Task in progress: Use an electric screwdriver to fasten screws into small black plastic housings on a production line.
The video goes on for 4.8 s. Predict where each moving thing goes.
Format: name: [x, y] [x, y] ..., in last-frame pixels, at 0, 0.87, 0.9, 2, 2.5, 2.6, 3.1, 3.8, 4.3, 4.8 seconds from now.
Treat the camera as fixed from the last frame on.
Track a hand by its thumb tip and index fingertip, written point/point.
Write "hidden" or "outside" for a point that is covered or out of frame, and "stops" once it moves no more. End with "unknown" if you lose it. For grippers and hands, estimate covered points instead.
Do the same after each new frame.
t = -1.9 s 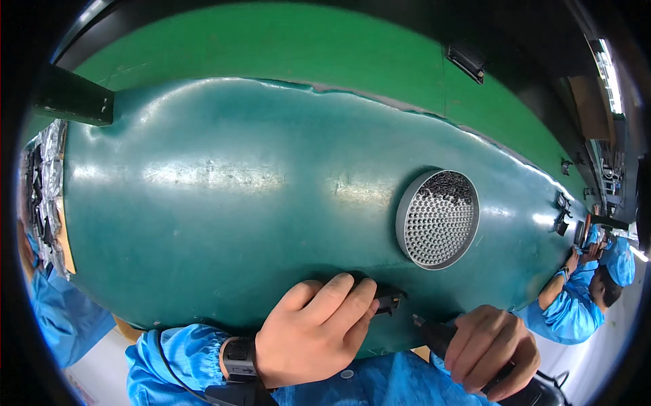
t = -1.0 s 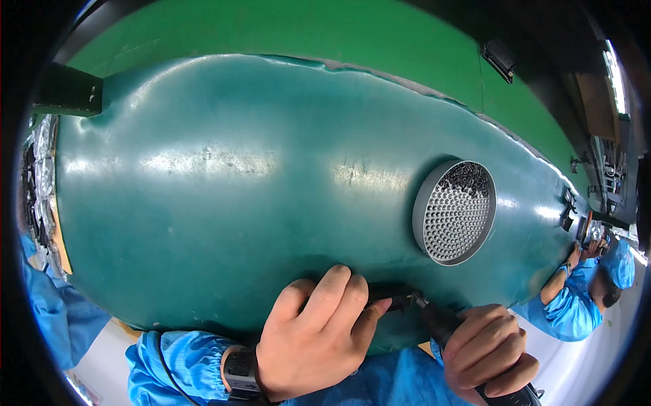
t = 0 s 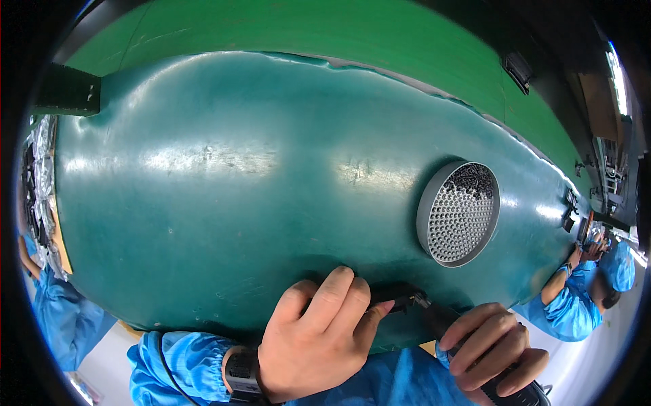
black electric screwdriver: [482, 363] [481, 358] [481, 356] [518, 373] [462, 377] [464, 374] [453, 386] [429, 395] [491, 378] [529, 326]
left hand: [379, 317]/[367, 294] [373, 320]/[359, 322] [374, 320]/[358, 325] [354, 324]/[384, 273] [351, 318]/[373, 286] [352, 317]/[373, 286] [356, 315]/[376, 285] [362, 316]/[379, 291] [350, 315]/[371, 284] [356, 328]/[390, 280]
right hand: [484, 404]/[502, 394] [490, 402]/[494, 394] [491, 401]/[494, 393] outside/[554, 378] outside/[484, 401] outside/[489, 394] outside/[478, 390] outside [549, 393]/[499, 385] [574, 345]/[553, 325]

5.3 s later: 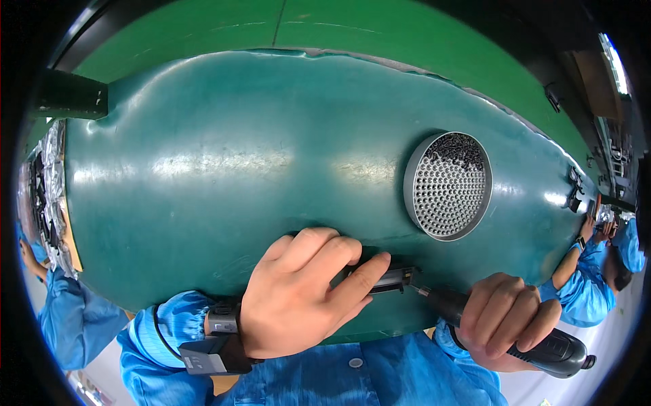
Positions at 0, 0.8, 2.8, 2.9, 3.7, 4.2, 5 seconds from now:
black electric screwdriver: [506, 327] [486, 351] [434, 370] [435, 369] [420, 385] [438, 393] [540, 187]
small black plastic housing: [376, 277] [383, 274] [395, 268] [395, 268] [397, 266] [392, 262] [349, 277]
left hand: [354, 306]/[377, 264] [351, 303]/[378, 263] [363, 289]/[385, 263] [363, 289]/[385, 263] [365, 284]/[386, 263] [354, 291]/[387, 257] [331, 285]/[354, 304]
right hand: [565, 365]/[520, 344] [478, 400]/[486, 372] outside/[453, 384] outside/[450, 385] outside outside/[399, 393] [570, 176]/[555, 177]

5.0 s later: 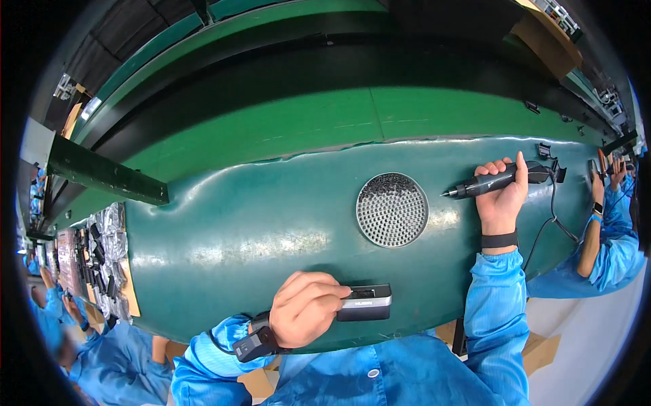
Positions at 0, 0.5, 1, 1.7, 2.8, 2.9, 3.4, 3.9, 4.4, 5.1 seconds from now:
black electric screwdriver: [498, 180] [488, 176] [508, 172] [539, 170] [542, 184] [544, 187] [549, 184] [557, 192] [591, 230] [536, 258]
small black plastic housing: [356, 302] [307, 164] [402, 96] stops
small black plastic housing: [544, 151] [544, 151] [544, 151] [544, 151] [544, 151] [544, 151] [532, 151] [537, 153] [321, 228] [327, 286]
left hand: [327, 296]/[337, 300] [279, 166]/[279, 159] [261, 109]/[247, 86] [292, 127]/[284, 102] [444, 151]/[459, 109] [503, 167]/[517, 134] [530, 160]/[523, 133] [534, 153]/[533, 143] [319, 225]/[320, 200] [356, 288]/[356, 277]
right hand: [522, 154]/[510, 163] [507, 150]/[495, 159] [525, 152]/[515, 156] [546, 151]/[540, 156] [555, 168]/[550, 168] [560, 175]/[554, 171] [566, 180]/[562, 173] [578, 187]/[574, 181] [616, 245]/[617, 224] [393, 287]/[393, 236]

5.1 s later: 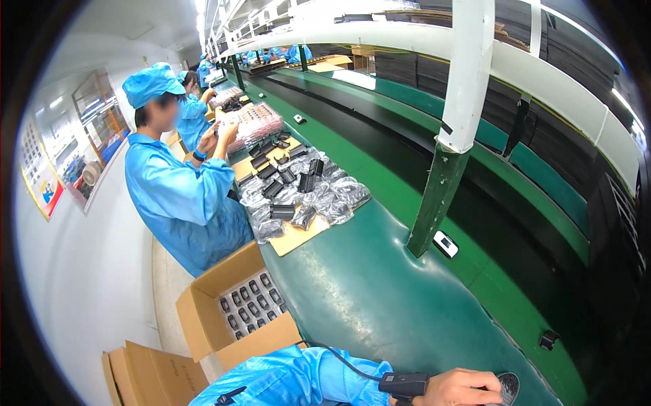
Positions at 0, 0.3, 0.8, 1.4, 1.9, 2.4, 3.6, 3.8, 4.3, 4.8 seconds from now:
small black plastic housing: [490, 399] outside outside outside outside [482, 404] [484, 400] [484, 401] [485, 403] [480, 405]
left hand: outside/[497, 404] outside/[490, 403] outside outside outside outside/[488, 397] outside/[494, 391] outside/[492, 392] [470, 404]/[489, 394] outside/[493, 397]
right hand: outside/[497, 402] outside outside outside outside outside outside outside outside outside

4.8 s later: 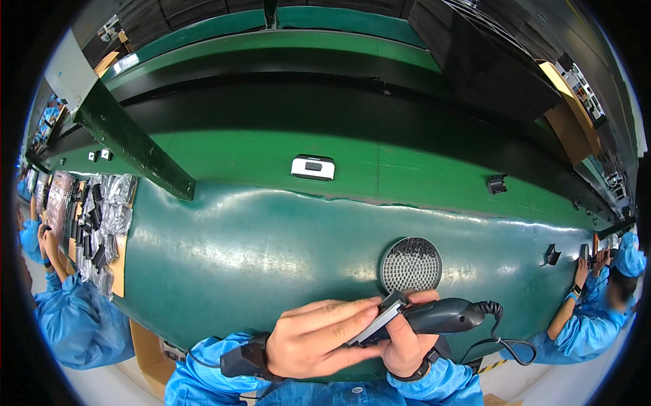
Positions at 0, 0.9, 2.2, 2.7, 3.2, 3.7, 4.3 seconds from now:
black electric screwdriver: [424, 318] [414, 325] [489, 292] [486, 285] [503, 288] [494, 268] [498, 261]
small black plastic housing: [377, 321] [357, 332] [365, 313] [370, 312] [363, 313] stops
left hand: [370, 353]/[380, 308] [347, 332]/[363, 306] [366, 318]/[364, 304] [366, 322]/[367, 305] [372, 302]/[379, 272] [413, 286]/[414, 287] [401, 265]/[405, 261]
right hand: [389, 314]/[408, 300] [365, 325]/[388, 308] [525, 343]/[502, 268] [522, 335]/[499, 263] [555, 311]/[529, 264] [530, 280]/[507, 253] [528, 270]/[501, 243]

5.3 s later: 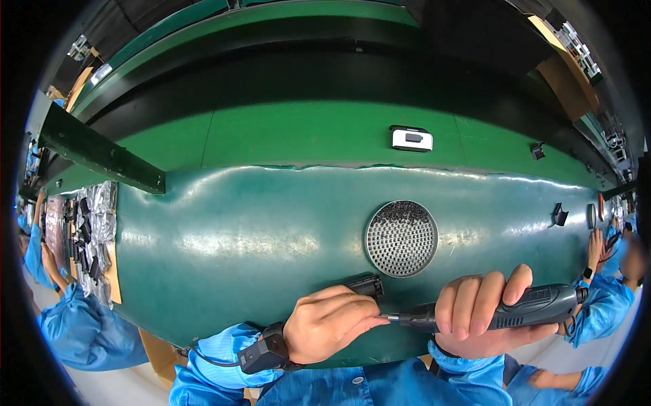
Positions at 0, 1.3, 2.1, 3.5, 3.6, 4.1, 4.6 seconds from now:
black electric screwdriver: [488, 312] [450, 320] [431, 314] [465, 317] [465, 317] [462, 314] [441, 318]
left hand: [382, 323]/[375, 310] [355, 315]/[356, 303] [354, 314]/[353, 303] [368, 328]/[367, 317] [368, 329]/[367, 317] [370, 335]/[371, 318] [360, 317]/[360, 276]
right hand: [559, 321]/[515, 294] [458, 373]/[459, 321] [471, 396]/[439, 313] [532, 341]/[488, 303] [532, 341]/[488, 303] [532, 336]/[484, 301] [427, 339]/[455, 317]

